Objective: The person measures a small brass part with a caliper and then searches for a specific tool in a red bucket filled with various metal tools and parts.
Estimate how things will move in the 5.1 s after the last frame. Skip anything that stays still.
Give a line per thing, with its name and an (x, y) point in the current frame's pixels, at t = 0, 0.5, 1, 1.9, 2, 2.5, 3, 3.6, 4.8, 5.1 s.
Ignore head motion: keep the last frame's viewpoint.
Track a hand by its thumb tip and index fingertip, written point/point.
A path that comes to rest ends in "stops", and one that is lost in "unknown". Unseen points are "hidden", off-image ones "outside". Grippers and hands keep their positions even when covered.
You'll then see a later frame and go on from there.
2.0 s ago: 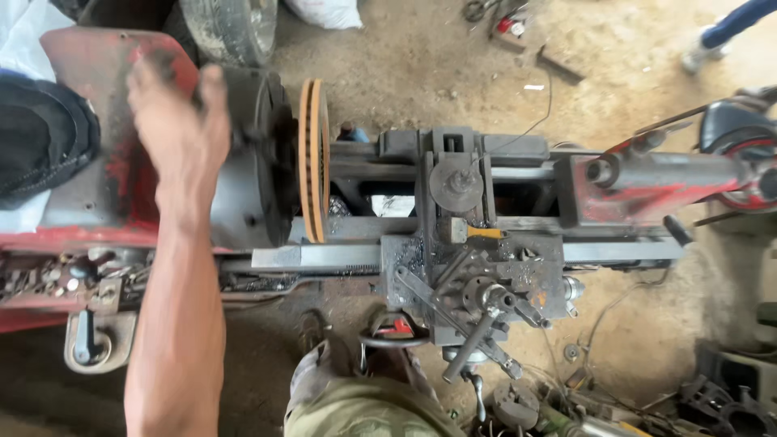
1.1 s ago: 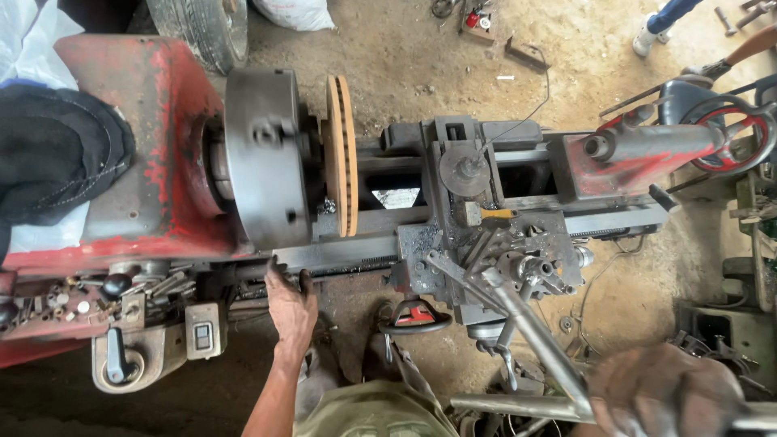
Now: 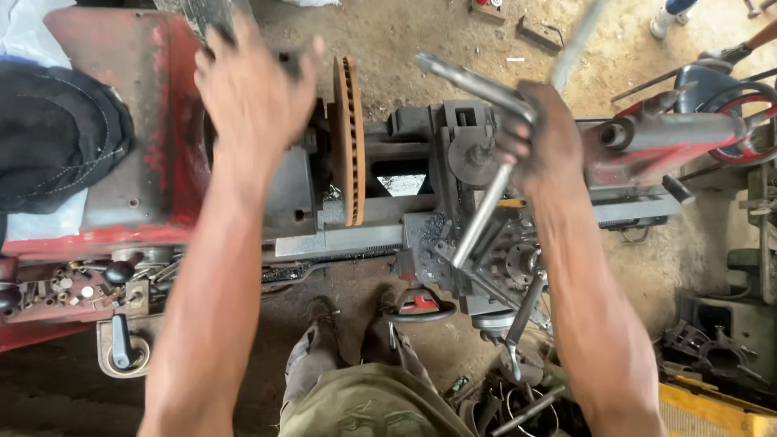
grey lathe chuck: (277, 158) (271, 144) (269, 138) (275, 151) (272, 146) (280, 144) (273, 144) (283, 144) (276, 139) (276, 141)
steel T-handle chuck key: (520, 112) (442, 89) (441, 78) (449, 96) (448, 90) (452, 91) (454, 89) (460, 89) (449, 85) (476, 81)
left hand: (328, 63)/(259, 48) (309, 88)/(264, 77) (308, 96)/(261, 67) (306, 262)/(277, 246) (291, 272)/(266, 253) (277, 80)/(200, 60) (319, 255)/(261, 249) (308, 64)/(234, 43) (307, 92)/(253, 69) (308, 92)/(251, 67)
right hand: (519, 99)/(523, 112) (434, 83)/(432, 98) (435, 75)/(429, 90) (434, 86)/(446, 96) (435, 85)/(447, 96) (441, 83)/(447, 98) (442, 82)/(443, 98) (448, 82)/(444, 101) (435, 76)/(437, 84) (463, 71)/(462, 79)

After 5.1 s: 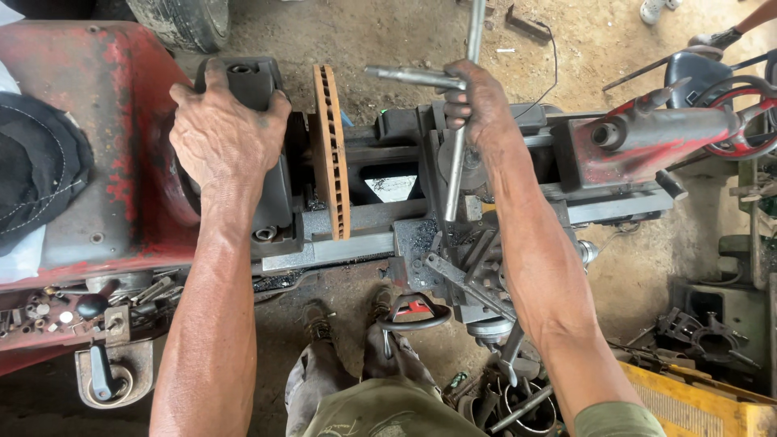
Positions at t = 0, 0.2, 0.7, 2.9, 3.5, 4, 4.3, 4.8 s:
grey lathe chuck: (249, 155) (250, 151) (267, 162) (258, 163) (271, 152) (250, 160) (279, 151) (303, 155)
rusty brake disc: (331, 152) (333, 150) (337, 152) (324, 149) (351, 151) (334, 152) (353, 150) (370, 153)
steel T-handle chuck key: (461, 84) (436, 89) (439, 93) (453, 91) (454, 89) (456, 93) (461, 88) (460, 86)
left hand: (281, 101)/(217, 76) (284, 102)/(219, 76) (278, 102)/(226, 95) (252, 119)/(213, 167) (273, 266)/(240, 238) (270, 121)/(192, 114) (311, 219)/(218, 213) (317, 236)/(238, 208)
right hand: (447, 73)/(447, 82) (426, 77)/(417, 89) (425, 82)/(424, 96) (442, 73)/(428, 90) (442, 73)/(433, 87) (445, 76)/(441, 91) (452, 69)/(438, 89) (459, 67)/(437, 79)

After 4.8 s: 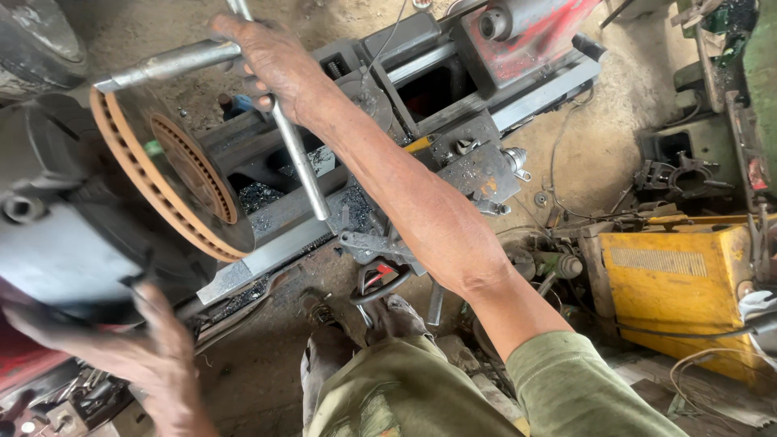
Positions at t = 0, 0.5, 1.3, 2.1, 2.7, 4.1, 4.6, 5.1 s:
grey lathe chuck: (73, 216) (81, 224) (29, 215) (20, 218) (83, 219) stops
rusty brake disc: (172, 172) (172, 173) (158, 183) (145, 177) (177, 174) stops
steel T-handle chuck key: (243, 49) (247, 55) (251, 65) (232, 82) (228, 87) stops
left hand: (150, 291)/(5, 316) (47, 124)/outside (103, 236)/outside (48, 264)/outside (51, 142)/outside stops
right hand: (216, 30)/(218, 50) (202, 40)/(215, 62) (235, 65)/(244, 71) (171, 74)/(203, 75) (172, 73)/(196, 78) stops

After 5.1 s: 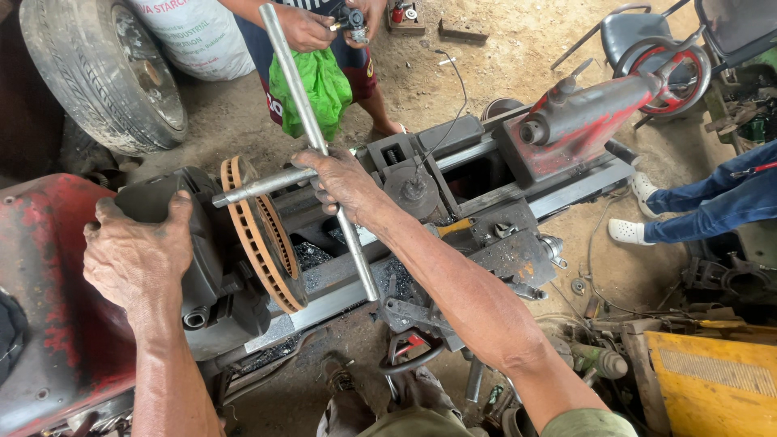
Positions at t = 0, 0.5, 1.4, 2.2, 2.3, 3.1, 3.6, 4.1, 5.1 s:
grey lathe chuck: (188, 265) (174, 255) (179, 262) (158, 252) (165, 257) (160, 287) stops
rusty brake disc: (263, 234) (257, 234) (254, 237) (246, 235) (251, 237) (235, 257) stops
steel T-handle chuck key: (316, 171) (325, 165) (337, 214) (340, 276) stops
small brass part: hidden hidden hidden (311, 43) (309, 49) (278, 129) (243, 217) (215, 274) (173, 298)
black cap: (10, 334) (10, 334) (10, 334) (10, 334) (10, 334) (10, 334) (10, 334) (2, 306) outside
left hand: (185, 203)/(118, 224) (189, 228)/(91, 245) (205, 226)/(100, 210) (223, 295)/(158, 287) (234, 308)/(175, 303) outside outside (3, 413)/outside outside
right hand: (293, 165)/(304, 172) (298, 162)/(297, 178) (306, 225)/(325, 227) (319, 38)/(310, 51) (318, 40)/(313, 52) (313, 133)/(294, 99) (251, 238)/(245, 221) (225, 295)/(216, 278) (180, 320)/(178, 297)

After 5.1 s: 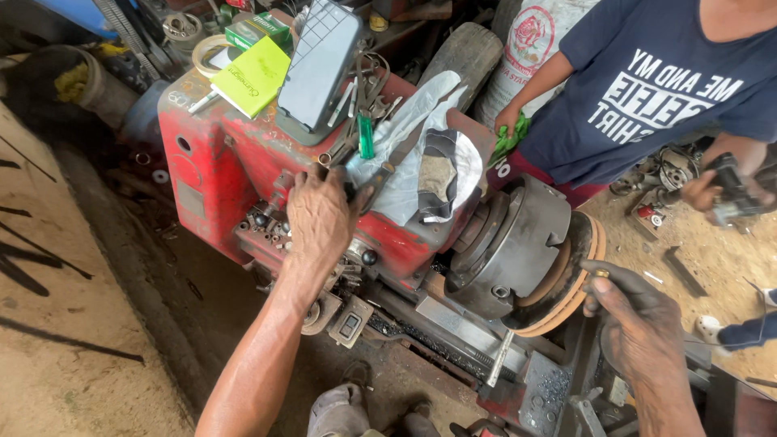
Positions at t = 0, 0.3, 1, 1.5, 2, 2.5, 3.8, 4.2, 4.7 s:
small brass part: (601, 274) (520, 241) (417, 181) (443, 179) (456, 176) (440, 170) (498, 274) hidden hidden
steel vernier caliper: hidden hidden hidden (380, 146) (380, 146) (376, 157) (474, 240) (670, 350) (662, 406)
blue and white toothbrush: (362, 175) (377, 167) (378, 167) (382, 171) (427, 190) (402, 178) stops
metal file with black handle: (391, 166) (391, 166) (391, 166) (410, 159) (429, 154) (423, 184) stops
left hand: (375, 192)/(343, 195) (392, 210)/(377, 208) (378, 208)/(354, 187) (389, 233)/(379, 185) (419, 230)/(426, 208) (365, 206)/(341, 193) (450, 235)/(429, 215) (583, 370)/(553, 351) (575, 381)/(584, 381)
right hand: (598, 289)/(591, 274) (514, 259)/(509, 245) (413, 194)/(410, 189) (437, 186)/(439, 184) (448, 184)/(450, 182) (433, 179)/(438, 175) (513, 293)/(468, 273) (610, 352)/(587, 354) (634, 430)/(596, 419)

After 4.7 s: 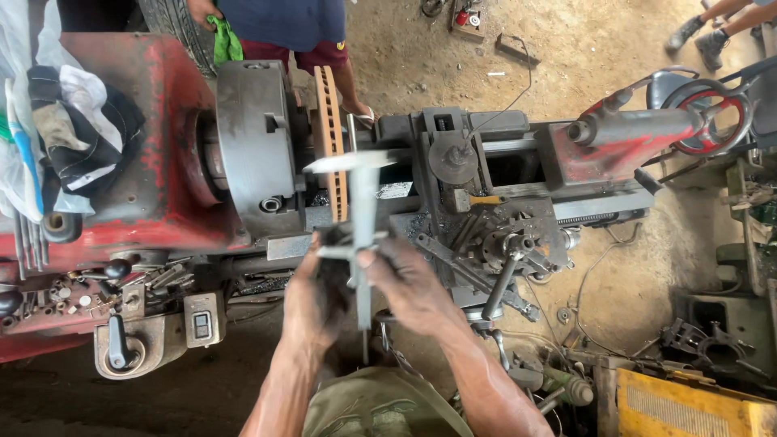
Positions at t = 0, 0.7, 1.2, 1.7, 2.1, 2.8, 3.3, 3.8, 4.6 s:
small brass part: hidden hidden hidden (285, 307) (315, 296) (361, 280) (343, 294) (326, 307) (334, 297)
steel vernier caliper: (363, 225) (380, 264) (352, 263) (365, 277) (376, 282) (400, 305) (395, 281) (380, 278) (374, 265)
left hand: (323, 246)/(355, 233) (315, 263)/(335, 292) (290, 285)/(309, 295) (320, 299)/(288, 271) (330, 279)/(324, 295) (350, 294)/(339, 313) (317, 278)/(316, 283) (336, 316)/(334, 301) (343, 312)/(329, 303)
right hand: (366, 259)/(352, 267) (426, 271)/(434, 286) (402, 284)/(408, 256) (415, 289)/(433, 264) (408, 289)/(425, 266) (392, 294)/(392, 288) (390, 297)/(408, 272) (390, 292)/(408, 268) (392, 280)/(405, 257)

